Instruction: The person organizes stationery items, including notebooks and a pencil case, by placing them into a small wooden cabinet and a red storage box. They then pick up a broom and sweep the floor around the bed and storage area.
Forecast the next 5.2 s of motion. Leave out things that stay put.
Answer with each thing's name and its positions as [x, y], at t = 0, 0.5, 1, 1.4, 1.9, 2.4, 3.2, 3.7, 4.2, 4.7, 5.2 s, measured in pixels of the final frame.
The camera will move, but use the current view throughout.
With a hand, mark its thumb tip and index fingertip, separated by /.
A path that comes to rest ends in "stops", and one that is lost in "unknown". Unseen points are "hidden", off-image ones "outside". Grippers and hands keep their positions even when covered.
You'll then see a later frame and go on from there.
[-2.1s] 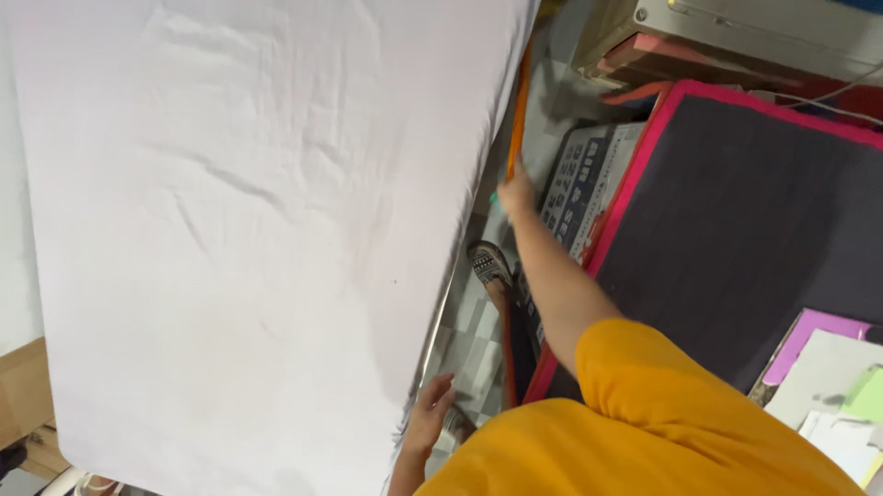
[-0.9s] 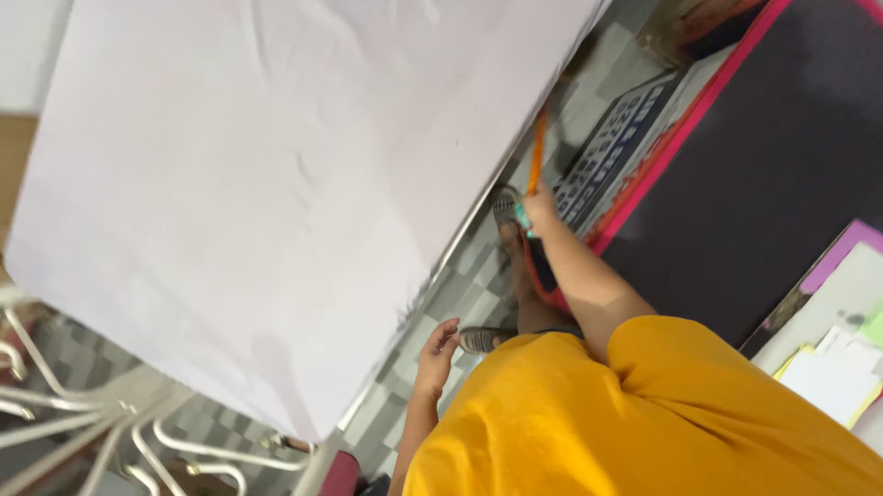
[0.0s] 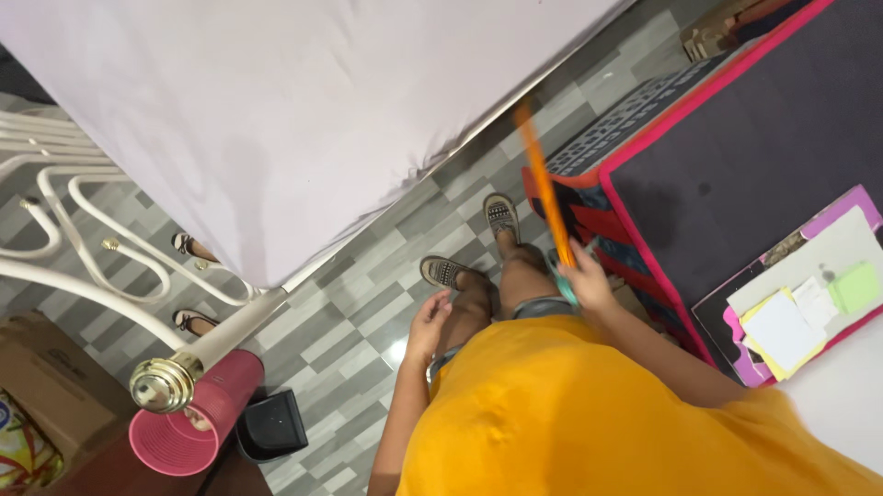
orange-handled broom: [538, 172] [460, 215] [404, 278] [480, 206] [372, 346] [426, 325] [390, 362] [306, 390] [244, 392] [125, 491] outside
left hand: [447, 309]/[447, 294] [430, 339]/[426, 327] [454, 347]/[446, 337] [462, 353]/[453, 344] [448, 376]/[439, 369] [474, 330]/[468, 328] [471, 336]/[465, 334] [453, 354]/[446, 354] [391, 439]/[386, 435] outside/[256, 494] [72, 468]/[73, 455]
right hand: [558, 265]/[567, 238] [487, 269]/[484, 260] [488, 281]/[474, 267] [546, 220]/[539, 216] [411, 310]/[413, 309] [397, 244]/[409, 243] [359, 275]/[357, 277] [322, 328]/[311, 339] [295, 370]/[285, 356] [143, 462]/[155, 463] [24, 343]/[24, 341]

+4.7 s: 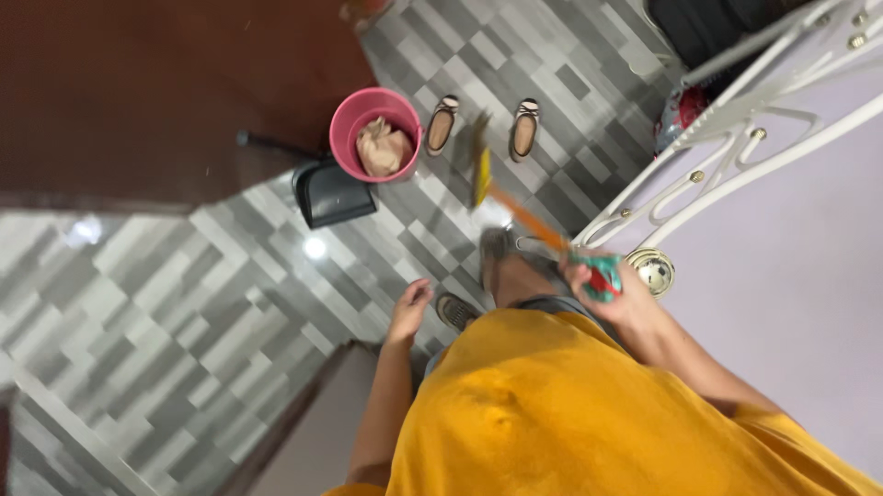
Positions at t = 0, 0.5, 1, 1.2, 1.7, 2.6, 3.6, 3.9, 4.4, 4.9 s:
orange-handled broom: [521, 215] [597, 5] outside outside outside outside outside outside outside outside
left hand: [431, 292]/[430, 281] [467, 112]/[468, 105] outside outside outside outside outside outside outside outside
right hand: [584, 253]/[572, 256] [577, 62]/[572, 58] outside outside outside outside outside outside outside outside

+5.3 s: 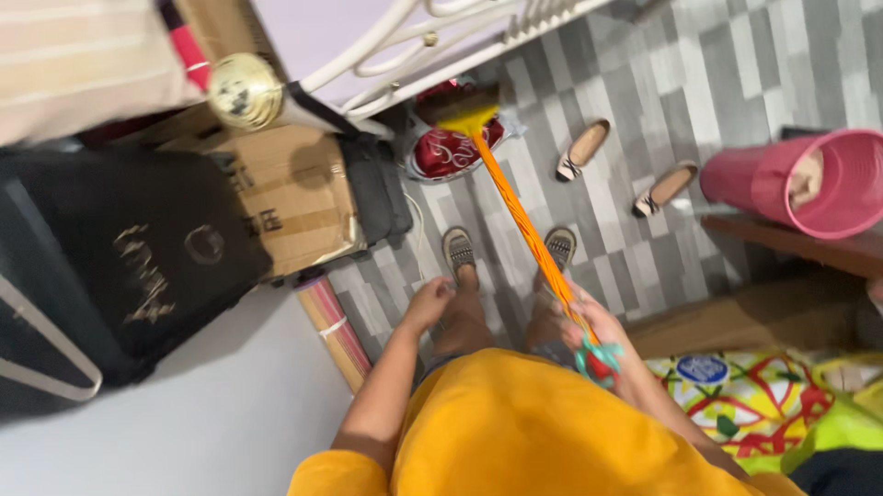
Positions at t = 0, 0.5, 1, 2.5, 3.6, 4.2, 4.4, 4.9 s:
orange-handled broom: [516, 214] [537, 152] [544, 159] [430, 198] [477, 190] [748, 198] [730, 213] [689, 188]
red and white heart-shaped foil balloon: [453, 142] [453, 142] [453, 126] [257, 181] [251, 184] [251, 184] [251, 184] hidden
left hand: [452, 293]/[449, 280] [471, 194]/[460, 202] [464, 155]/[463, 161] [289, 212]/[291, 220] [437, 276]/[427, 249] [557, 244]/[554, 228] [588, 228]/[588, 212] [576, 181]/[593, 164]
right hand: [577, 307]/[562, 279] [532, 228]/[537, 208] [546, 233]/[536, 229] [481, 269]/[481, 240] [522, 250]/[521, 236] [681, 276]/[707, 261] [679, 292]/[691, 280] [646, 240]/[664, 233]

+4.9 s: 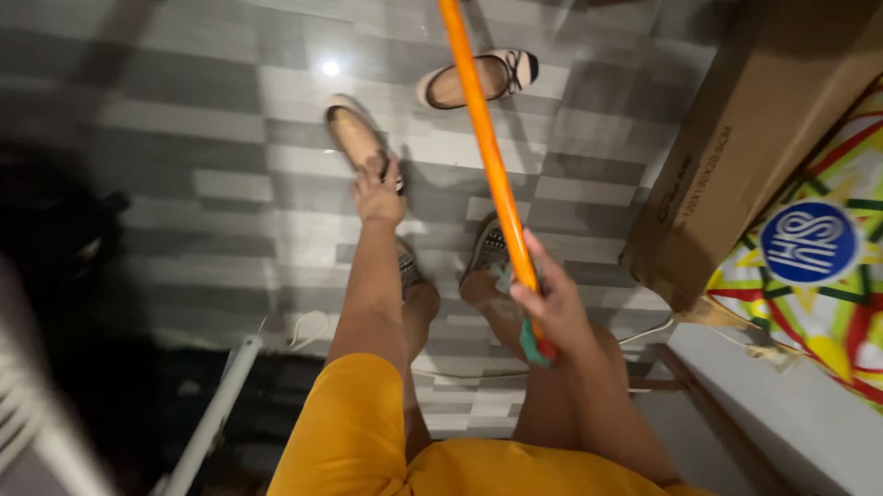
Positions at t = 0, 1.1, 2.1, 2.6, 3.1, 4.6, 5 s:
orange-handled broom: [483, 131] [629, 385] outside outside [739, 453] outside outside
cream ballet flat with black bow: [363, 143] [367, 346] outside outside outside outside outside
cream ballet flat with black bow: [477, 79] [406, 311] [349, 486] [348, 486] [331, 468] outside outside
left hand: [403, 198]/[392, 158] [434, 348]/[414, 334] outside outside outside outside outside
right hand: [515, 292]/[529, 236] outside outside outside outside/[657, 488] outside outside

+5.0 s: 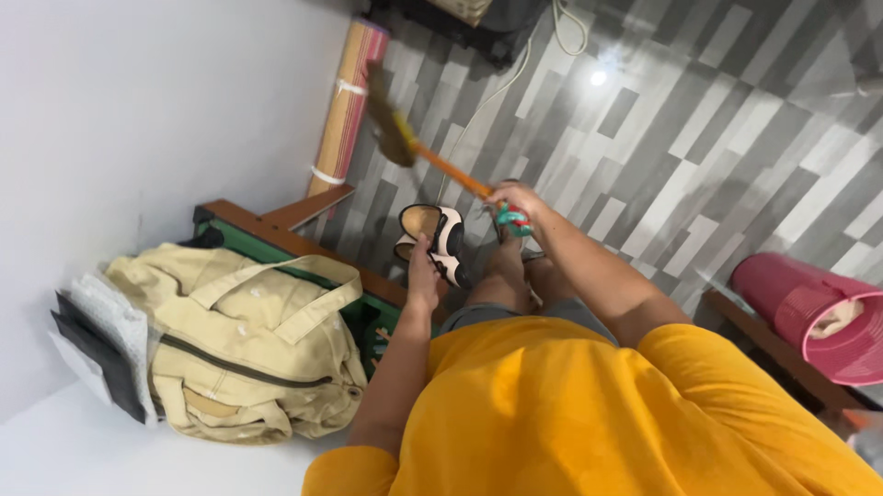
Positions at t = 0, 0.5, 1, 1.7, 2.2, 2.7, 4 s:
orange-handled broom: [439, 163] [453, 235] [424, 141] [488, 201] [593, 234] [524, 196] [544, 268]
cream ballet flat with black bow: [430, 259] [429, 276] [428, 284] [386, 180] [412, 115] stops
cream ballet flat with black bow: [430, 225] [421, 246] [425, 251] [410, 143] [441, 72] [441, 72] hidden
left hand: [421, 237]/[437, 235] [398, 255]/[410, 250] [397, 262]/[409, 257] [392, 143]/[385, 145] [490, 231]/[478, 228] [536, 305]/[527, 298] [559, 300]/[549, 292]
right hand: [499, 196]/[491, 192] [543, 284]/[535, 277] [484, 173]/[478, 175] [558, 246]/[550, 243] [703, 313]/[685, 299] [591, 234]/[579, 230] [643, 323]/[623, 304]

